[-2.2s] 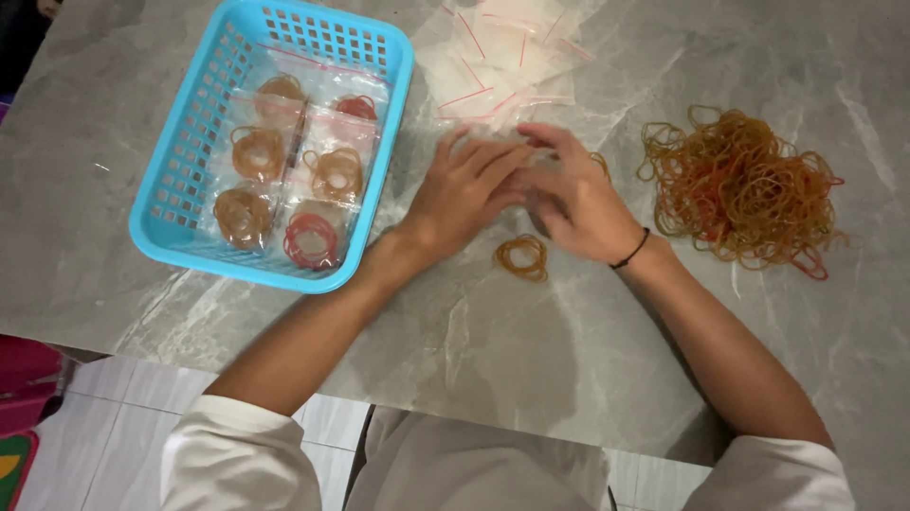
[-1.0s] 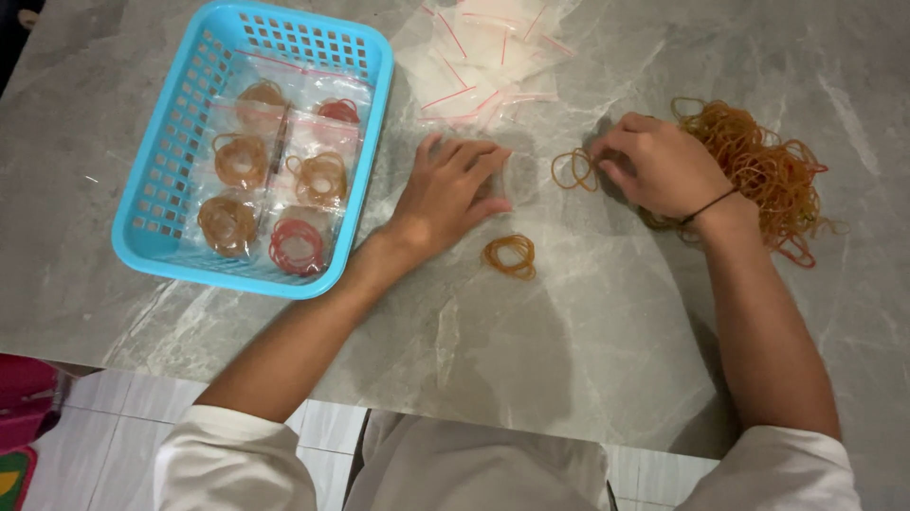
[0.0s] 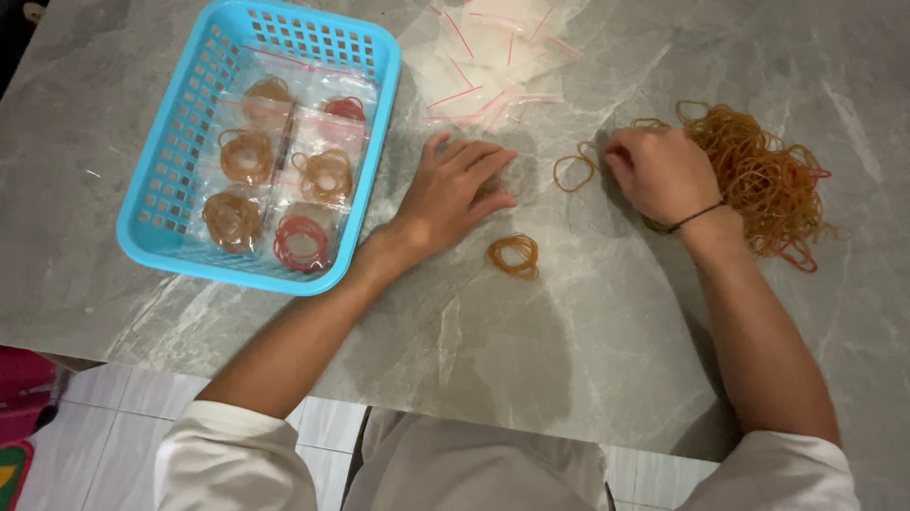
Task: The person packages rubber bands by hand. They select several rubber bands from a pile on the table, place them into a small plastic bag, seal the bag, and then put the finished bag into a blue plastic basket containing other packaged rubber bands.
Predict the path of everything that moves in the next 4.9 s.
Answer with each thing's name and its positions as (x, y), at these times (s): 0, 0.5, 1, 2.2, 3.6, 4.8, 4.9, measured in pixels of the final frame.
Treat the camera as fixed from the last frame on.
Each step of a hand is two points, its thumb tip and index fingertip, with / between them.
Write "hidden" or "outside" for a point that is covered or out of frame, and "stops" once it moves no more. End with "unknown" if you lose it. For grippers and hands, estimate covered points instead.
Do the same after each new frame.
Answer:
single tan rubber band: (573, 173) (573, 173) (573, 173) (513, 172) hidden hidden hidden
right hand: (613, 157)/(615, 154) (615, 169)/(621, 156) (616, 156)/(629, 150) (529, 175)/(521, 169) (586, 167)/(596, 158) (523, 177)/(527, 173) (516, 177)/(520, 173)

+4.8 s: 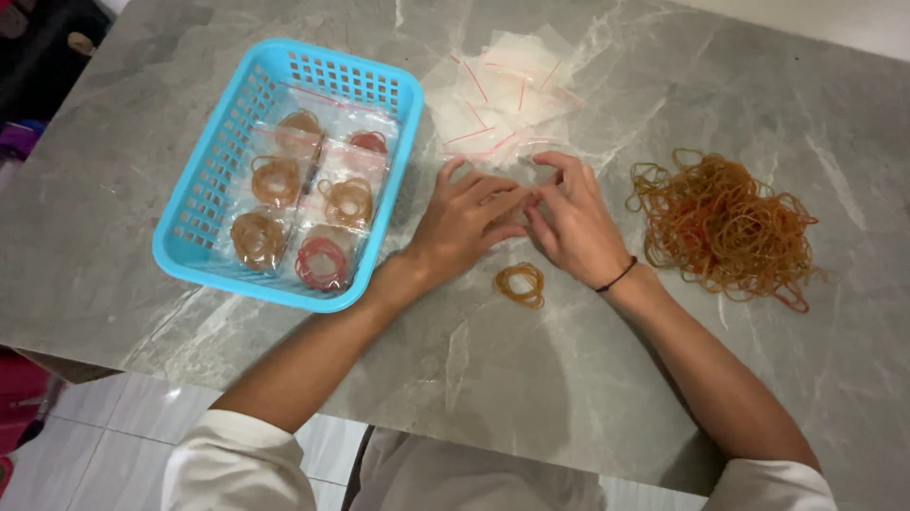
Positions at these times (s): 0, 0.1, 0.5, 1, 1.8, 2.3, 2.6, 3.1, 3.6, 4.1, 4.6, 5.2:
left hand: (526, 234)/(525, 193) (526, 233)/(523, 193) (520, 221)/(521, 182) (524, 226)/(522, 182) (525, 234)/(528, 195) (524, 228)/(525, 188) (523, 227)/(524, 187) (526, 235)/(527, 182) (523, 203)/(526, 183) (519, 187)/(529, 183) (525, 188)/(534, 183) (526, 204)/(524, 192)
right hand: (532, 211)/(536, 207) (526, 211)/(530, 207) (545, 199)/(523, 192) (537, 222)/(514, 201) (533, 240)/(511, 220) (534, 241)/(513, 222) (551, 229)/(528, 210) (516, 231)/(517, 212) (547, 199)/(543, 181) (546, 223)/(534, 216) (529, 232)/(521, 218) (556, 206)/(559, 209)

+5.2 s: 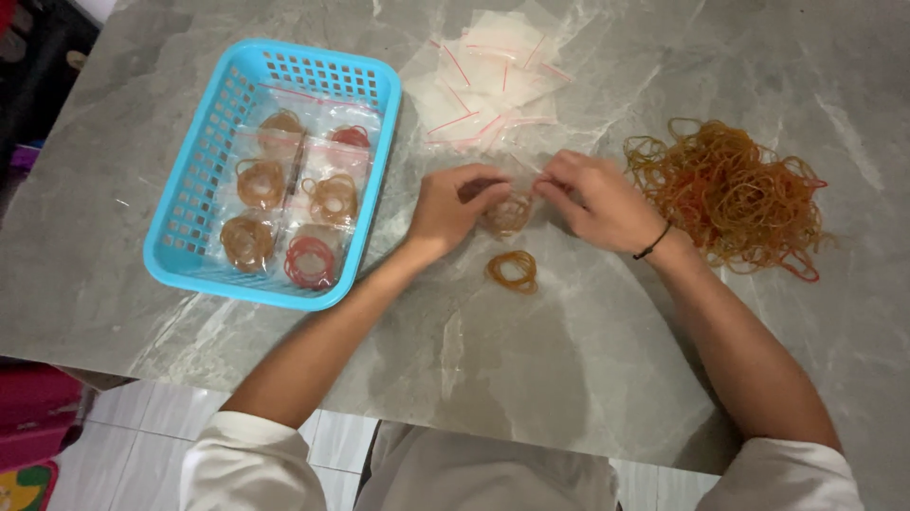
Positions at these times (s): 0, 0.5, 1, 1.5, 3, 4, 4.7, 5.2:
small clear zip bag: (510, 202) (530, 190) (548, 195) (543, 201) (540, 206) (547, 192) (559, 166) (492, 136)
left hand: (511, 188)/(509, 176) (522, 184)/(515, 160) (525, 155)/(522, 153) (517, 156)/(506, 145) (532, 171)/(519, 151) (522, 165)/(517, 142) (529, 169)/(532, 163) (453, 121)/(467, 114)
right hand: (540, 188)/(544, 191) (554, 172)/(548, 162) (567, 157)/(576, 135) (565, 165)/(577, 138) (541, 170)/(553, 147) (557, 155)/(574, 134) (610, 130)/(610, 129) (606, 134)/(601, 135)

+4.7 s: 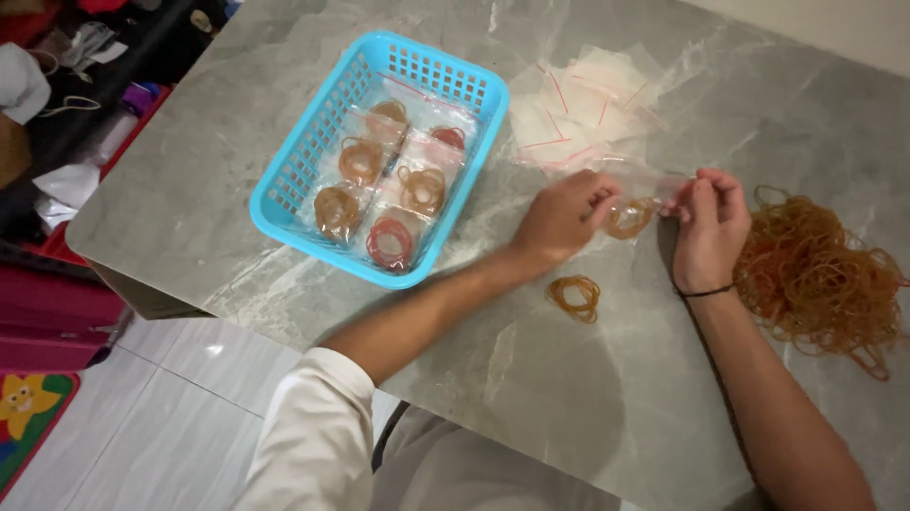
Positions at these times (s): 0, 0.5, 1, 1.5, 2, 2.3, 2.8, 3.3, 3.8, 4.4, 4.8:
small clear zip bag: (634, 204) (594, 161) (441, 134) stops
small clear zip bag: hidden hidden hidden hidden hidden hidden hidden (650, 135) (631, 170) (630, 198) (630, 205)
left hand: (614, 200)/(618, 196) (583, 138)/(591, 135) (413, 102)/(400, 91) (543, 147)/(556, 138) (624, 91)/(640, 74) (613, 107)/(617, 107) (621, 112)/(617, 109) (679, 151)/(666, 162) (652, 214)/(650, 214) (645, 203)/(636, 195) (638, 208)/(637, 200)
right hand: (700, 181)/(700, 180) (694, 183)/(689, 184) (688, 185)/(683, 184) (679, 188)/(676, 183) (686, 184)/(680, 178) (679, 187)/(675, 180) (669, 188)/(665, 181) (692, 180)/(666, 183) (662, 198)/(669, 184) (638, 220)/(639, 200) (634, 223)/(641, 204)

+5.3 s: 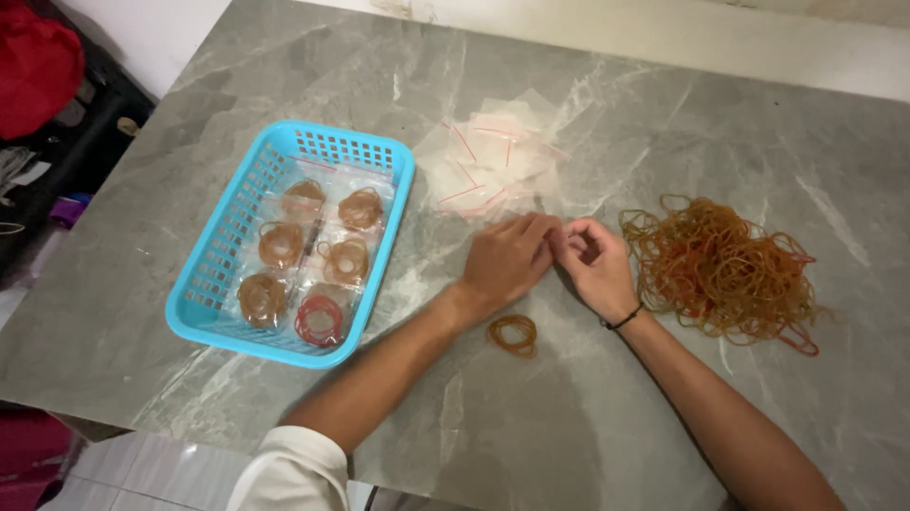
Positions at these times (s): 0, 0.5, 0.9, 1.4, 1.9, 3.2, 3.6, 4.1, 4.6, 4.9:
small clear zip bag: (550, 216) (553, 209) (557, 214) (565, 205) (567, 195) (588, 242) (570, 233) (559, 218) (562, 221) (571, 241)
left hand: (548, 244)/(555, 232) (550, 233)/(549, 227) (545, 239)/(555, 226) (552, 231)/(549, 226) (547, 235)/(542, 231) (576, 258)/(572, 253) (549, 199)/(544, 195) (535, 183)/(529, 181) (563, 202)/(550, 177) (549, 272)/(591, 216)
right hand: (555, 245)/(558, 234) (556, 247)/(560, 238) (558, 242)/(560, 237) (554, 246)/(554, 243) (559, 232)/(558, 236) (567, 223)/(565, 224) (545, 239)/(548, 243) (562, 234)/(560, 234) (563, 233)/(562, 236) (569, 241)/(573, 248)

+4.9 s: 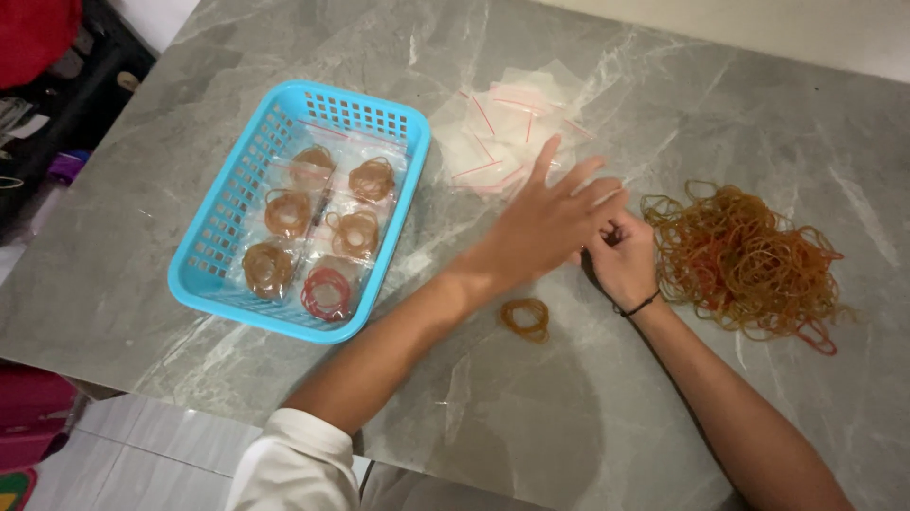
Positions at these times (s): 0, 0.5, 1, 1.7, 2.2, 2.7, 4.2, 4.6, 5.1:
small clear zip bag: (591, 224) (586, 229) (590, 232) (585, 237) (580, 215) (537, 249) (529, 246) (529, 249) (522, 244)
small bunch of tan rubber bands: (525, 318) (525, 318) (525, 318) (525, 318) (525, 318) (523, 318) (567, 242) stops
left hand: (567, 255)/(618, 199) (572, 250)/(604, 206) (581, 248)/(601, 212) (570, 256)/(598, 213) (572, 203)/(578, 196) (535, 251)/(545, 211) (531, 266)/(537, 225) (531, 265)/(536, 226) (528, 257)/(529, 213)
right hand: (588, 224)/(591, 231) (598, 214)/(589, 224) (592, 219)/(590, 207) (599, 214)/(590, 215) (596, 213)/(597, 207) (528, 322)/(539, 297) (584, 262)/(587, 250) (592, 256)/(598, 251) (586, 265)/(589, 256)

